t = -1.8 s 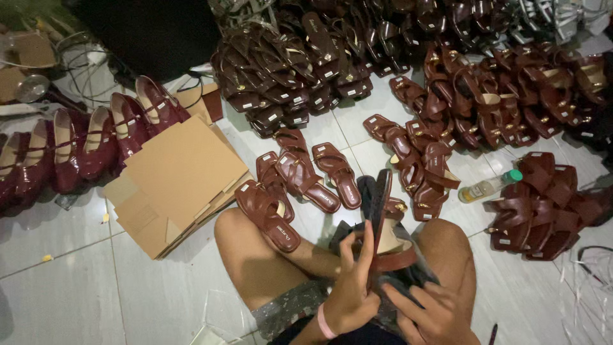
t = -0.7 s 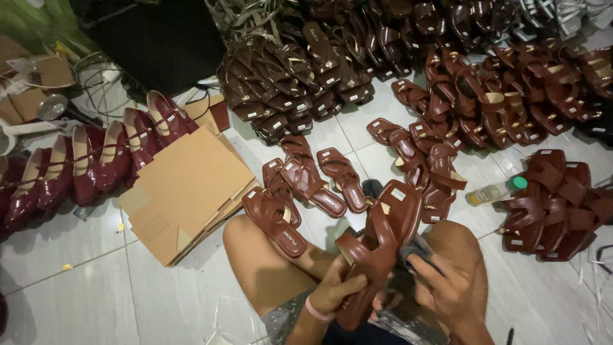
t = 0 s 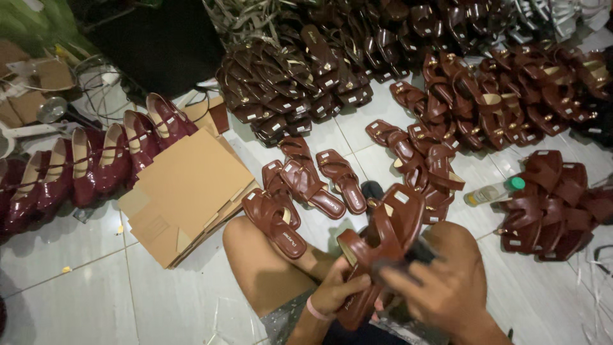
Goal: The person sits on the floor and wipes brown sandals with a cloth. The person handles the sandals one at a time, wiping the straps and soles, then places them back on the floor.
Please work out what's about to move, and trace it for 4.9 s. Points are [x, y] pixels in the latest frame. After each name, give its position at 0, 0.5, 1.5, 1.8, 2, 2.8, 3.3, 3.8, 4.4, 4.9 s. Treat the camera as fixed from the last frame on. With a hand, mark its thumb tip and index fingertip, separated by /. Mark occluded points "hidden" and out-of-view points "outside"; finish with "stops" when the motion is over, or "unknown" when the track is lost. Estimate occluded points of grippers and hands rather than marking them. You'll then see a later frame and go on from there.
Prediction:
brown strappy sandal: [381, 254] [385, 266] [380, 253] [376, 264] [375, 265] [372, 258] [345, 261] [345, 268] [350, 269] [350, 270]
dark grey cloth: [412, 259] [404, 266] [405, 256] [409, 256] [409, 262] [406, 262] [390, 248] stops
left hand: [365, 279]/[377, 255] [370, 287]/[378, 265] [370, 268]/[364, 237] [366, 274]/[376, 250] [362, 272]/[376, 248] [357, 279]/[364, 252] [343, 255]/[352, 243] [342, 259]/[349, 250] [345, 261]/[352, 251] [349, 260]/[357, 255]
right hand: [414, 288]/[386, 267] [395, 296]/[399, 270] [384, 290]/[382, 267] [407, 281]/[394, 263] [410, 287]/[395, 274] [386, 306]/[371, 285] [354, 286]/[348, 260] [348, 291]/[342, 264] [352, 291]/[349, 268] [351, 282]/[348, 259]

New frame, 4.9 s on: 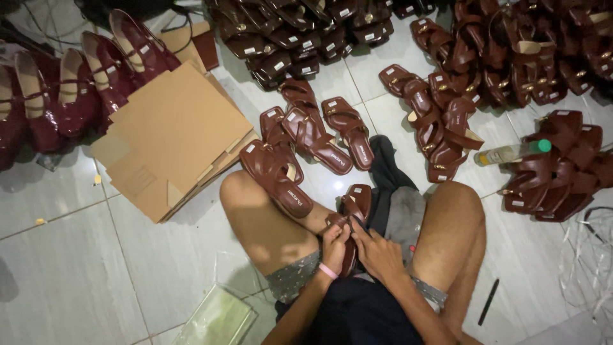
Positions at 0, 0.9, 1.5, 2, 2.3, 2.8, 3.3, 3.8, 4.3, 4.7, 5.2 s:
brown strappy sandal: [351, 225] [350, 225] [387, 224] [388, 236] [387, 235] [388, 235] [321, 173] [307, 168] stops
brown strappy sandal: [458, 128] [458, 128] [458, 128] [458, 128] [458, 128] [458, 128] [458, 128] [458, 128] [458, 128] [448, 127] [465, 97]
brown strappy sandal: [445, 160] [445, 160] [445, 160] [445, 160] [445, 160] [445, 160] [445, 160] [445, 160] [445, 160] [445, 160] [461, 137]
dark grey cloth: [395, 206] [393, 208] [404, 242] [411, 250] [411, 247] [412, 235] [387, 216] [391, 213] [420, 189] [415, 184] [439, 201]
small bottle with green cap: [511, 152] [511, 152] [511, 152] [511, 152] [511, 152] [511, 152] [511, 152] [511, 152] [508, 154] [495, 167] [547, 244]
left hand: [351, 216]/[358, 211] [352, 222]/[357, 210] [368, 239]/[373, 213] [376, 261]/[381, 230] [375, 260]/[377, 230] [369, 257]/[377, 230] [341, 192]/[320, 173] [315, 192]/[292, 176] [325, 173]/[320, 152] [460, 113]/[433, 81] [462, 102]/[459, 86]
right hand: [352, 237]/[350, 215] [355, 241]/[352, 219] [420, 250]/[422, 240] [425, 256]/[430, 240] [414, 298]/[429, 287] [383, 277]/[390, 255] [424, 217]/[424, 206] [449, 204]/[468, 194] [501, 149]/[536, 136] [492, 157]/[512, 160] [516, 214]/[565, 230]

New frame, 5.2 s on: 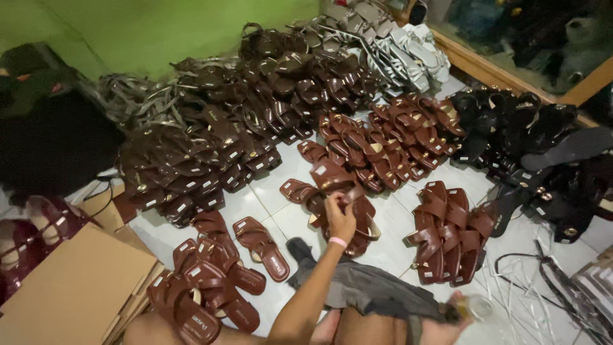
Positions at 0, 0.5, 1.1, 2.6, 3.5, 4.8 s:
brown strappy sandal: [343, 194] [232, 301] [267, 284] outside outside [287, 341]
brown strappy sandal: [356, 225] outside outside stops
dark grey cloth: [369, 289] [362, 276] [355, 261] [319, 315] [331, 332] [342, 338]
small bottle with green cap: [467, 309] [429, 273] [394, 241] [388, 245] stops
left hand: [350, 196]/[340, 185] [256, 325]/[223, 284] [275, 285]/[264, 255] outside/[268, 293] outside/[270, 302] [306, 342]/[280, 286]

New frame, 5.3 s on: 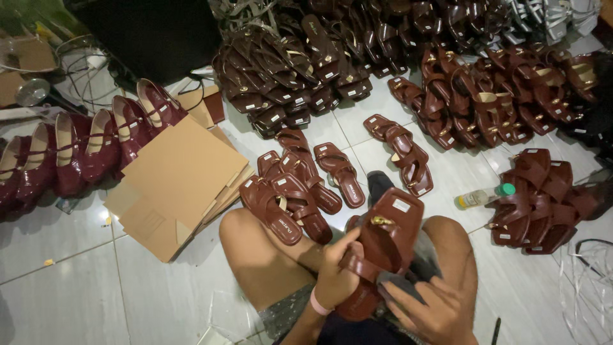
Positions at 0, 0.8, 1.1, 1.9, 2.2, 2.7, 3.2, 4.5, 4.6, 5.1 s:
brown strappy sandal: [380, 254] [391, 251] [383, 245] [377, 232] [391, 239] [386, 251] [387, 253] [382, 260] stops
dark grey cloth: [414, 268] [391, 246] [406, 263] [407, 256] [408, 263] [411, 252] [414, 261] [415, 276] stops
left hand: [364, 257]/[365, 220] [331, 267]/[378, 235] [313, 265]/[364, 231] [291, 243]/[349, 215] [301, 242]/[363, 220] [315, 247]/[372, 231] [313, 247]/[366, 227] [423, 338]/[420, 266] [419, 321]/[422, 263] [414, 303]/[423, 264]
right hand: [390, 293]/[390, 278] [383, 291]/[385, 273] [382, 290]/[382, 268] [385, 297]/[387, 282] [395, 287]/[403, 284] [396, 287]/[401, 282] [390, 304]/[388, 293] [398, 314]/[393, 287] [392, 311]/[384, 283] [390, 311]/[388, 285]

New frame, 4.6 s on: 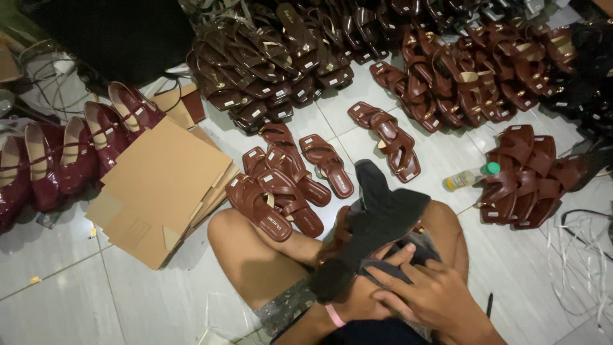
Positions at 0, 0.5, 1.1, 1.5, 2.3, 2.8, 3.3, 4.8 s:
brown strappy sandal: [371, 245] [373, 245] [362, 243] [370, 247] [380, 248] [375, 247] [380, 255] [377, 258]
dark grey cloth: [407, 261] [406, 260] [403, 253] [402, 260] [402, 256] [403, 248] [400, 248] [399, 244]
left hand: [414, 306]/[413, 248] [408, 288]/[414, 250] [401, 301]/[397, 254] [394, 284]/[396, 248] [349, 304]/[356, 247] [343, 304]/[354, 251] [352, 301]/[361, 266] [334, 274]/[375, 246]
right hand: [387, 298]/[378, 272] [386, 298]/[382, 273] [381, 304]/[385, 285] [376, 301]/[375, 273] [387, 290]/[399, 278] [387, 261]/[401, 247] [389, 266]/[405, 251] [406, 281]/[392, 261]

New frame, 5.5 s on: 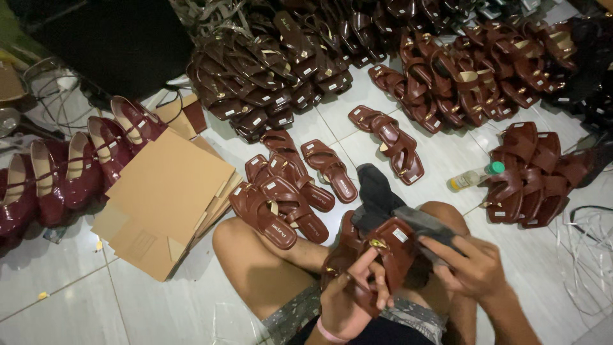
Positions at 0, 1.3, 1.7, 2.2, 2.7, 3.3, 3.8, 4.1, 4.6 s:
brown strappy sandal: [383, 264] [380, 219] [377, 206] [360, 212] [361, 207] [340, 236] [341, 237] [342, 237] [346, 242]
dark grey cloth: [412, 230] [429, 201] [420, 196] [434, 192] [434, 189] [401, 214] [389, 222] stops
small bottle with green cap: [476, 176] [473, 176] [488, 179] [551, 180] [497, 150] [470, 158] stops
left hand: [341, 272]/[375, 250] [399, 254]/[364, 210] [356, 220]/[376, 201] [336, 213]/[377, 211] [354, 224]/[359, 189] [316, 230]/[349, 218] [320, 234]/[346, 223] [322, 235]/[350, 222] [322, 238]/[351, 224]
right hand: [435, 259]/[430, 237] [475, 161]/[496, 152] [493, 168]/[526, 168] [494, 181]/[552, 174] [518, 136]/[558, 138] [407, 247]/[408, 230] [355, 270]/[349, 249] [356, 267]/[352, 248] [359, 263]/[350, 243]

